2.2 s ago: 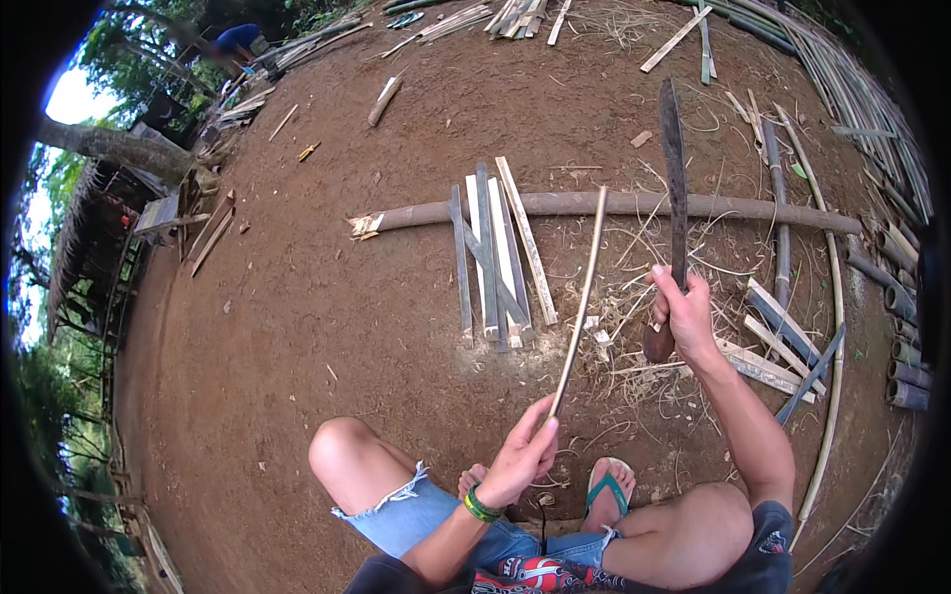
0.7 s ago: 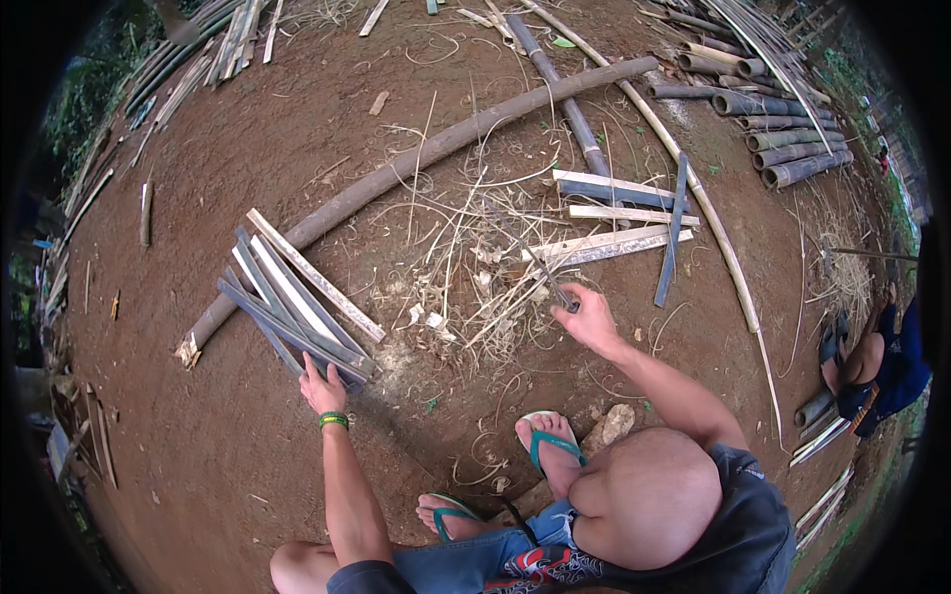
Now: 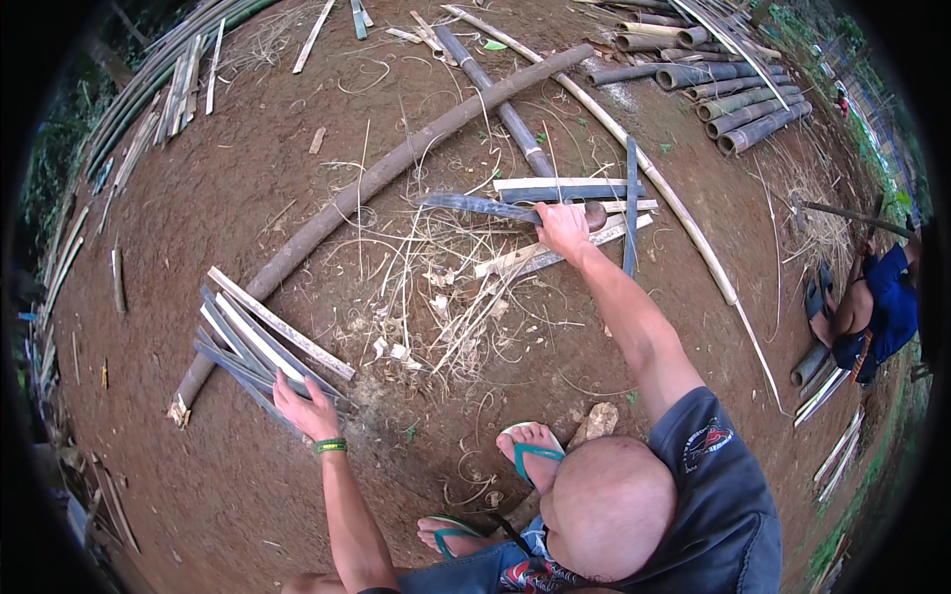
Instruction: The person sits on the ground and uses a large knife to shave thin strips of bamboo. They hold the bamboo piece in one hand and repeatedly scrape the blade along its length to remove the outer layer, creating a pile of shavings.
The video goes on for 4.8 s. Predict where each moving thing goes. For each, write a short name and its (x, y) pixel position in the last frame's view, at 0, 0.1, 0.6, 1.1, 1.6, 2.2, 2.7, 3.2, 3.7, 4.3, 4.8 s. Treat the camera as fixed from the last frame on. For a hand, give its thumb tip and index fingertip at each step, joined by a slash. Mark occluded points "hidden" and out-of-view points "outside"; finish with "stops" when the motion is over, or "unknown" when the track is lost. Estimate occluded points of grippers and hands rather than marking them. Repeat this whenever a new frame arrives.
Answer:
large dark machete: (513, 211) (512, 216) (485, 198) (251, 197) (286, 234) (374, 388) (381, 398) (462, 337) (426, 302) (321, 422) (332, 414)
flat bamboo strip: (612, 206) (612, 206) (565, 184) (381, 295) (297, 402) (357, 471) (430, 460) (356, 415) (308, 370) (290, 343) (296, 345)
left hand: (305, 380)/(275, 369) (315, 376)/(284, 363) (312, 371)/(282, 356) (299, 315)/(287, 276) (248, 372)/(300, 349) (305, 525)/(343, 475) (455, 514)/(466, 500) (404, 449)/(411, 445) (361, 407)/(373, 401) (333, 391)/(335, 359) (355, 412)/(339, 381)
right hand: (542, 227)/(544, 214) (540, 227)/(541, 212) (533, 207)/(533, 200) (366, 237)/(382, 232) (353, 325)/(338, 329) (425, 431)/(437, 428) (452, 413)/(444, 399) (468, 362)/(466, 340) (458, 339)/(478, 352) (393, 410)/(421, 389) (392, 398)/(421, 360)

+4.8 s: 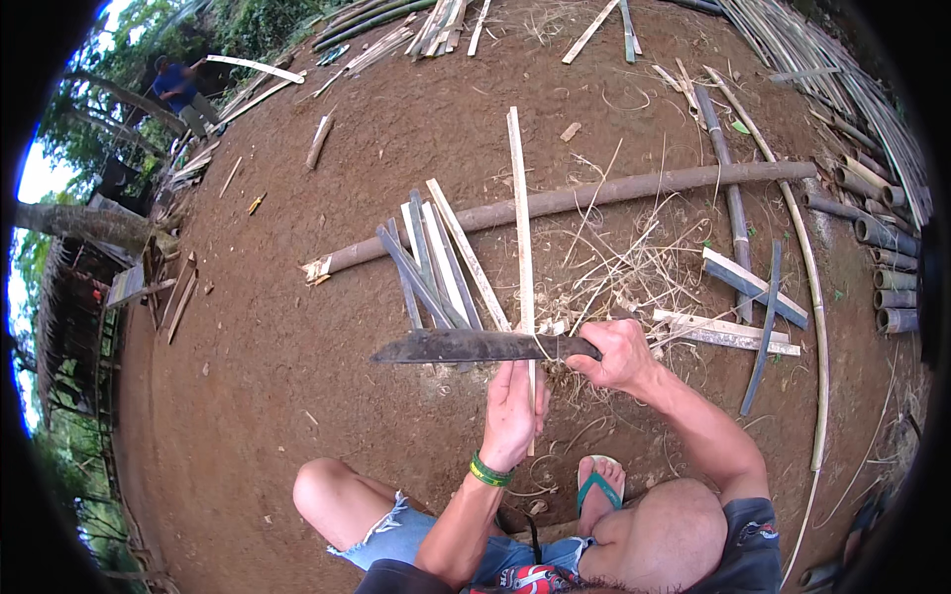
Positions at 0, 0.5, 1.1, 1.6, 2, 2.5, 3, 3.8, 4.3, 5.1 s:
large dark machete: (498, 347) (500, 387) (622, 180) (509, 363) (499, 403) (567, 277) (594, 256) (515, 384) (656, 215) (496, 406)
flat bamboo strip: (525, 275) (530, 274) (563, 347) (525, 301) (529, 291) (518, 372) (500, 370) (548, 334) (535, 378) (533, 310)
left hand: (522, 357)/(519, 327) (520, 367)/(525, 339) (527, 441)/(544, 418) (525, 377)/(529, 364) (523, 390)/(528, 363) (500, 464)/(509, 435) (486, 435)/(503, 415) (516, 421)/(530, 393) (470, 513)/(501, 486) (533, 403)/(536, 387)
right hand: (561, 363)/(594, 350) (565, 366)/(598, 354) (655, 209)/(671, 241) (573, 386)/(600, 383) (564, 408)/(600, 391) (619, 289)/(644, 288) (633, 301)/(642, 323) (577, 382)/(608, 371) (682, 244)/(694, 270) (569, 419)/(593, 411)

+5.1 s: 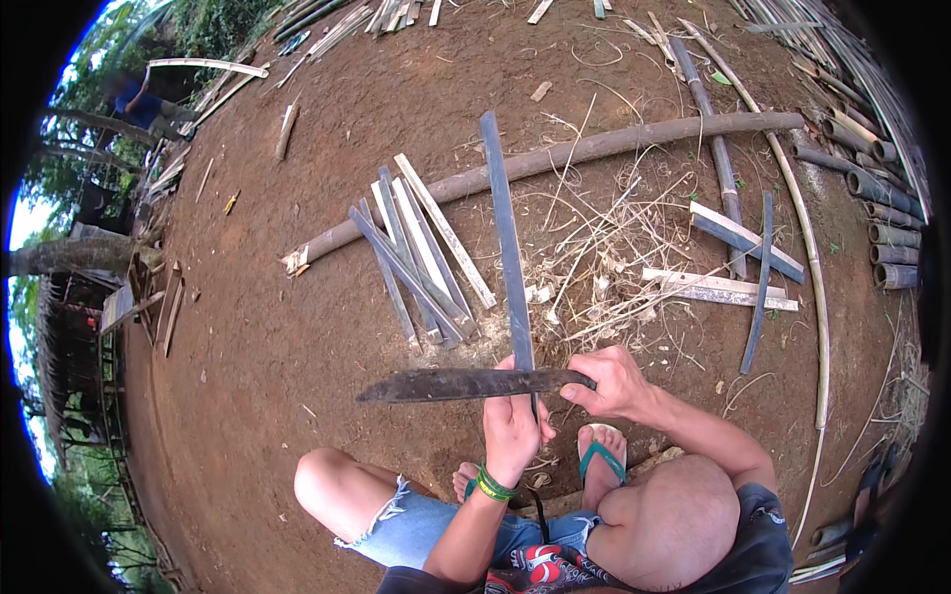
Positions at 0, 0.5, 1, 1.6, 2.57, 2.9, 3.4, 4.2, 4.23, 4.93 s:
large dark machete: (483, 383) (497, 394) (499, 402) (600, 176) (546, 241) (539, 266) (556, 250) (532, 327) (534, 329) (501, 371)
flat bamboo strip: (513, 279) (515, 277) (523, 298) (555, 326) (556, 315) (546, 333) (477, 300) (484, 424) (494, 425) (544, 333)
left hand: (521, 378)/(523, 360) (521, 392)/(521, 373) (520, 401)/(529, 388) (532, 453)/(531, 430) (543, 404)/(544, 418) (532, 423)/(528, 434) (513, 363)/(519, 368) (344, 385)/(493, 426) (368, 408)/(499, 430) (551, 407)/(542, 373)
right hand: (560, 392)/(586, 381) (568, 380)/(597, 353) (568, 387)/(599, 369) (600, 252)/(600, 269) (601, 286)/(621, 299) (605, 292)/(620, 299) (567, 341)/(568, 344) (640, 343)/(633, 329) (642, 339)/(635, 325) (597, 349)/(599, 345)

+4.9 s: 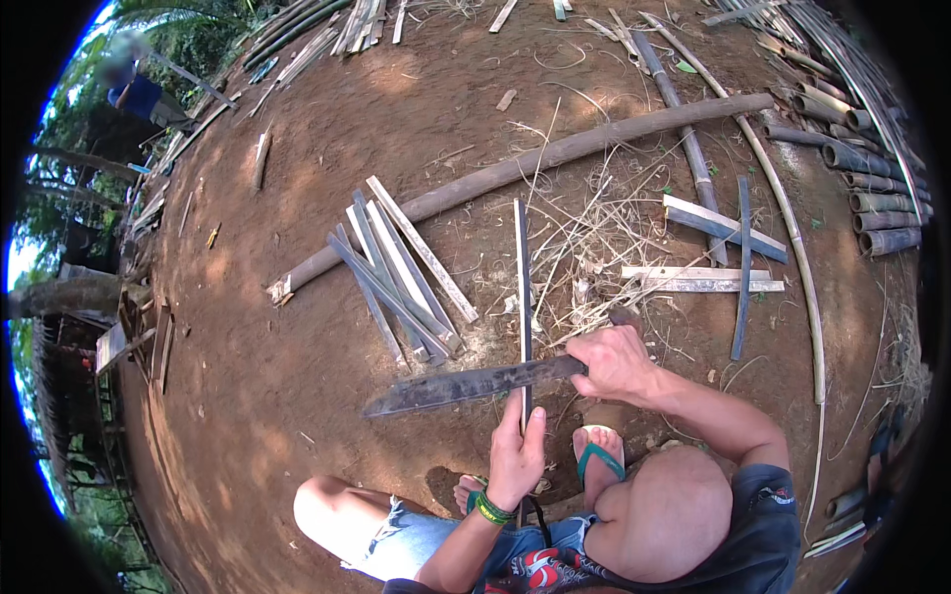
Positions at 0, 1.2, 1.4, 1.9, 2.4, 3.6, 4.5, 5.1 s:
large dark machete: (487, 383) (473, 400) (496, 295) (470, 415) (584, 180) (489, 329) (506, 283) (555, 207)
flat bamboo strip: (526, 342) (507, 364) (517, 371) (500, 350) (553, 387) (505, 366) (490, 385) (545, 397)
left hand: (540, 415)/(528, 382) (505, 391)/(509, 368) (518, 409)/(514, 377) (497, 385)/(494, 357) (520, 452)/(524, 416) (494, 389)/(512, 364) (479, 409)/(506, 406) (516, 443)/(526, 413)
right hand: (581, 352)/(583, 349) (554, 386)/(565, 381) (575, 316)/(582, 324) (558, 388)/(566, 385) (611, 217)/(613, 226) (552, 353)/(565, 355) (580, 310)/(583, 315) (603, 252)/(606, 260)

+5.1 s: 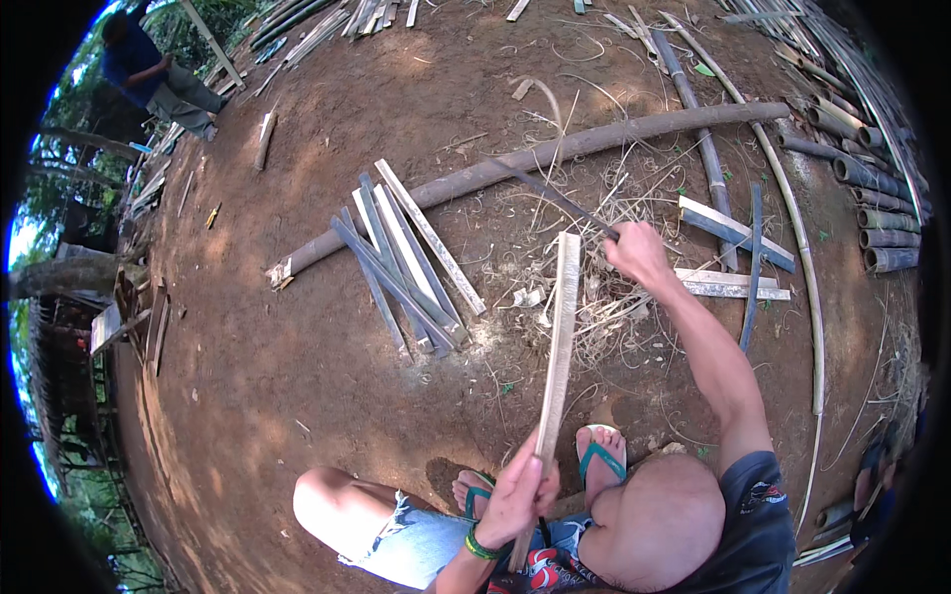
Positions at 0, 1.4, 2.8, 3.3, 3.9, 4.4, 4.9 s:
large dark machete: (565, 203) (481, 414) (561, 235) (495, 339) (474, 434) (569, 208) (475, 439)
flat bamboo strip: (553, 398) (502, 396) (495, 402) (517, 400) (504, 394) (547, 417) (509, 397)
left hand: (523, 445)/(532, 414) (491, 418)/(514, 408) (489, 429)/(507, 405) (514, 432)/(527, 413) (498, 412)/(519, 390) (519, 460)/(536, 436) (498, 419)/(524, 395)
right hand: (611, 252)/(614, 259) (562, 396)/(570, 392) (615, 277)/(616, 283) (579, 346)/(584, 344) (558, 408)/(567, 401) (614, 253)/(616, 259) (562, 415)/(571, 407)

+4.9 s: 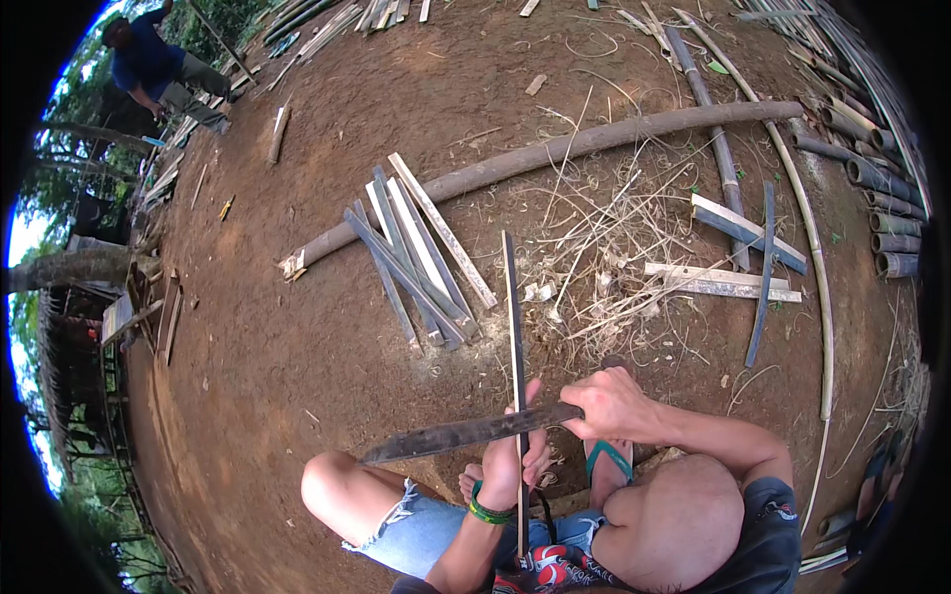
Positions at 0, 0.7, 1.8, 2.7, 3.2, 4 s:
large dark machete: (483, 431) (520, 313) (488, 442) (537, 307) (508, 329) (480, 419)
left hand: (507, 411)/(534, 388) (507, 424)/(537, 403) (507, 412)/(526, 383) (507, 403)/(515, 375) (524, 423)/(516, 385) (507, 396)/(511, 369)
right hand: (571, 409)/(581, 401) (604, 340)/(605, 341) (574, 410)/(586, 406) (592, 351)/(603, 356) (587, 352)/(595, 353) (562, 401)/(574, 397)

